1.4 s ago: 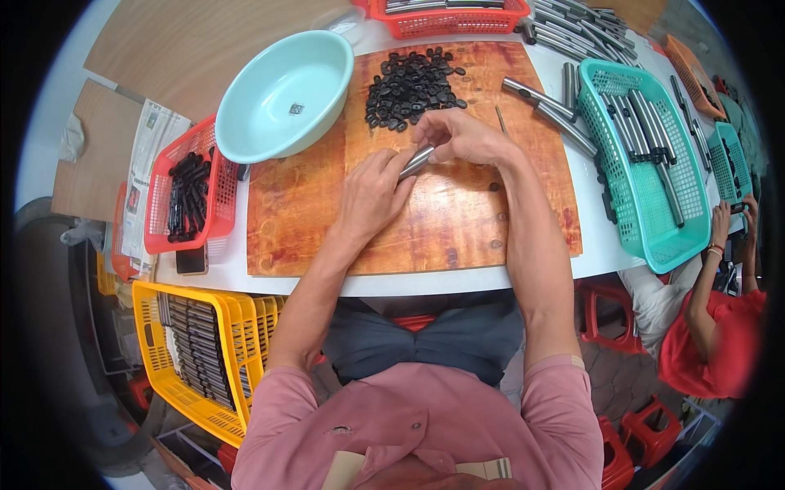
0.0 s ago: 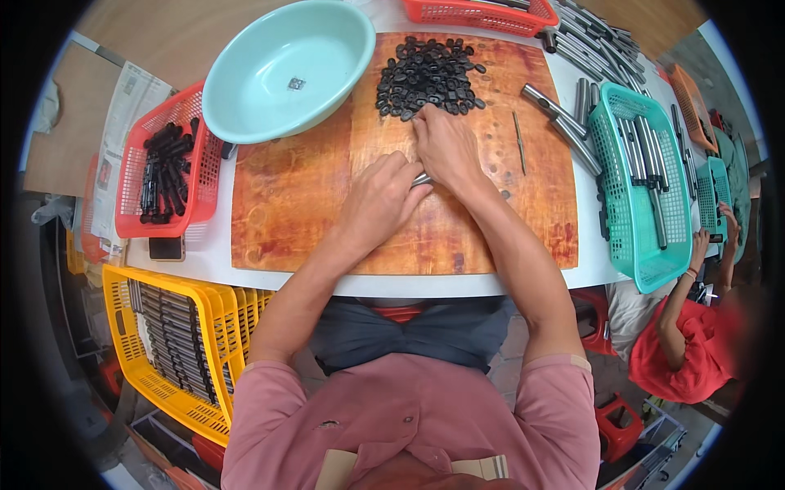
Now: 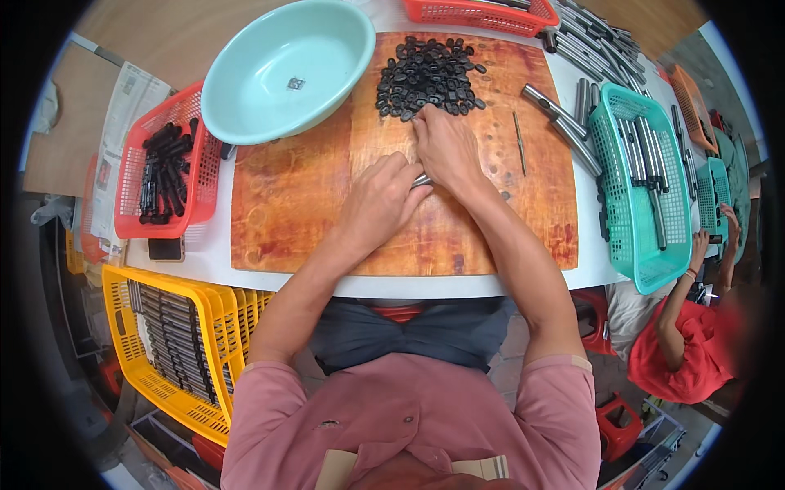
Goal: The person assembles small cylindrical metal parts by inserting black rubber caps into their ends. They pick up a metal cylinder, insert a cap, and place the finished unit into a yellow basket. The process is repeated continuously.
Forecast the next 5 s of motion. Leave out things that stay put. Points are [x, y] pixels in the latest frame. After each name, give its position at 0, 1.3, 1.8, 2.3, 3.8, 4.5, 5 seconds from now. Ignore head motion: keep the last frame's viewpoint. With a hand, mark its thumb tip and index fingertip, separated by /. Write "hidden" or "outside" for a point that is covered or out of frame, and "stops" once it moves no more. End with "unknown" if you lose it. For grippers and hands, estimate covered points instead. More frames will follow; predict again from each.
silver metal tube: [412, 184] [418, 187] [397, 174] [385, 173] [391, 179] [392, 186] [393, 189]
small black oval cap: hidden hidden [420, 174] [420, 174] [445, 153] hidden hidden
left hand: [427, 190]/[421, 172] [427, 197]/[423, 178] [392, 148]/[409, 159] [372, 149]/[394, 157] [381, 151]/[402, 157] [392, 154]/[409, 155] [399, 158]/[412, 174]
right hand: [418, 121]/[425, 124] [424, 129]/[429, 127] [453, 101]/[442, 118] [437, 140]/[439, 138] [448, 157]/[454, 146] [403, 170]/[411, 155] [411, 148]/[411, 138]

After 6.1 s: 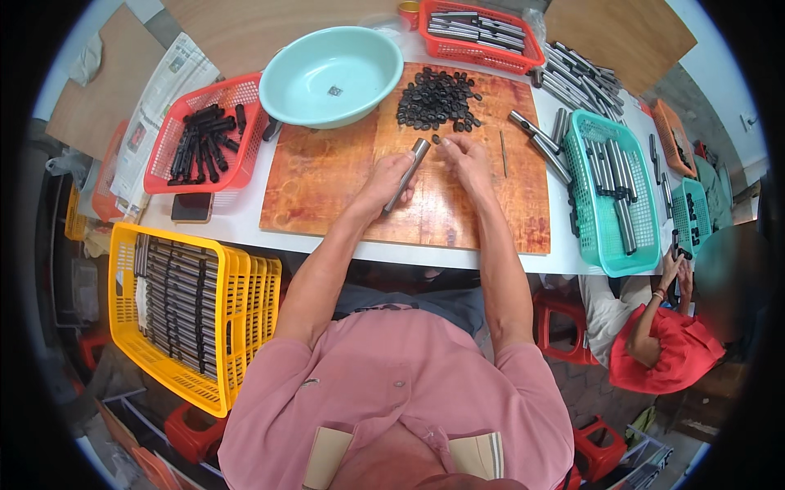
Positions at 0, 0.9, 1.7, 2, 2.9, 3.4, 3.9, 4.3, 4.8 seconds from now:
silver metal tube: [406, 175] [421, 166] [426, 173] [421, 177] [417, 182] [421, 184] stops
left hand: [412, 153]/[421, 170] [424, 173]/[427, 154] [429, 181]/[432, 164] [428, 183]/[431, 167] stops
right hand: [445, 138]/[440, 138] [442, 161]/[437, 146] [434, 145]/[435, 146] [423, 136]/[427, 139] [424, 137]/[432, 142] [428, 140]/[435, 145] [429, 131]/[433, 139] [430, 135]/[436, 141] [431, 128]/[437, 137]

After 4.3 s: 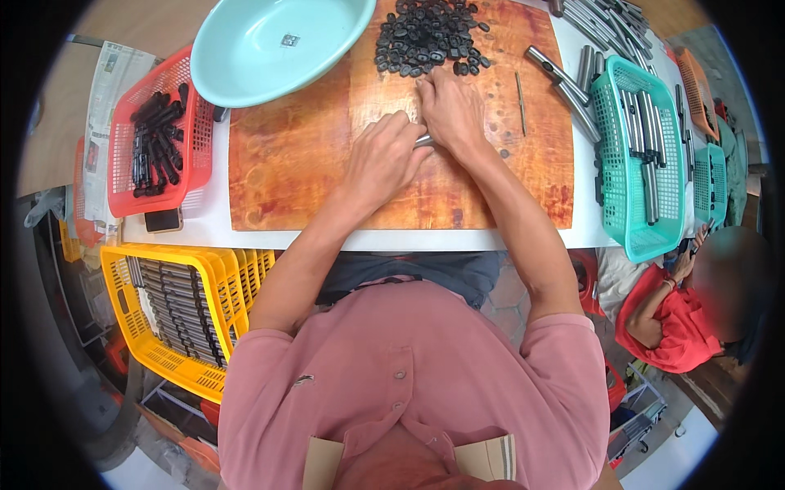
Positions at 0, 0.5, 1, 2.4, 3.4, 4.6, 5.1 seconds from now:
silver metal tube: [416, 143] [420, 139] [391, 137] [397, 140] [393, 145] [395, 152] [420, 133]
small black oval cap: hidden hidden [442, 99] [415, 116] [419, 124] hidden hidden
left hand: [426, 152]/[423, 135] [427, 148]/[422, 132] [390, 108]/[407, 118] [395, 119]/[400, 103] [389, 119]/[410, 120] [402, 124]/[416, 131] [429, 142]/[433, 111]
right hand: [425, 81]/[433, 86] [425, 72]/[433, 81] [448, 90]/[446, 100] [416, 123]/[419, 117] [427, 135]/[431, 119] [436, 125]/[438, 118] [450, 110]/[444, 99]

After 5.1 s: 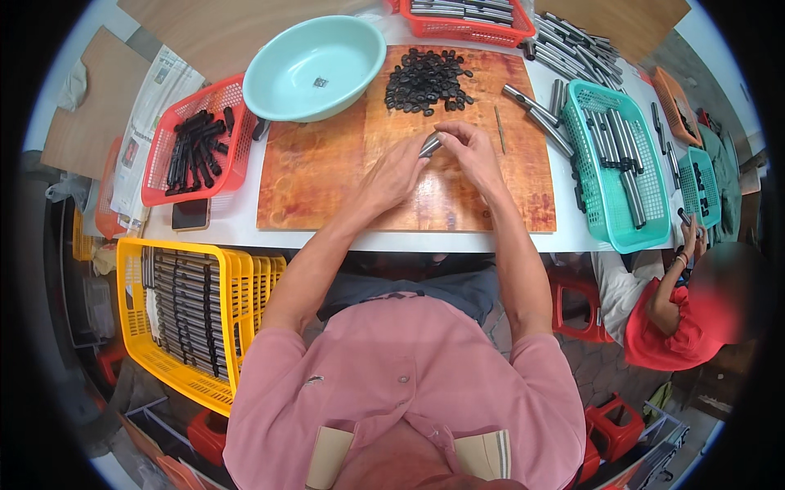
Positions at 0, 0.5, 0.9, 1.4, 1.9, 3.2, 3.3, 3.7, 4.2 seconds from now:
silver metal tube: [418, 156] [426, 156] [424, 159] [417, 166] [420, 174] [423, 164] [420, 162] [420, 171] [409, 141]
left hand: [426, 161]/[428, 136] [429, 166]/[434, 143] [426, 168]/[429, 151] [427, 171]/[425, 155] [430, 175]/[427, 162] [429, 168]/[426, 152] [430, 166]/[426, 150] [430, 172]/[425, 159] [417, 138]/[410, 136]
right hand: [441, 135]/[437, 129] [450, 151]/[443, 138] [445, 136]/[444, 133] [427, 120]/[437, 116] [427, 124]/[439, 118] [427, 112]/[437, 115] [426, 115]/[437, 114] [427, 121]/[436, 118] [454, 97]/[445, 111]

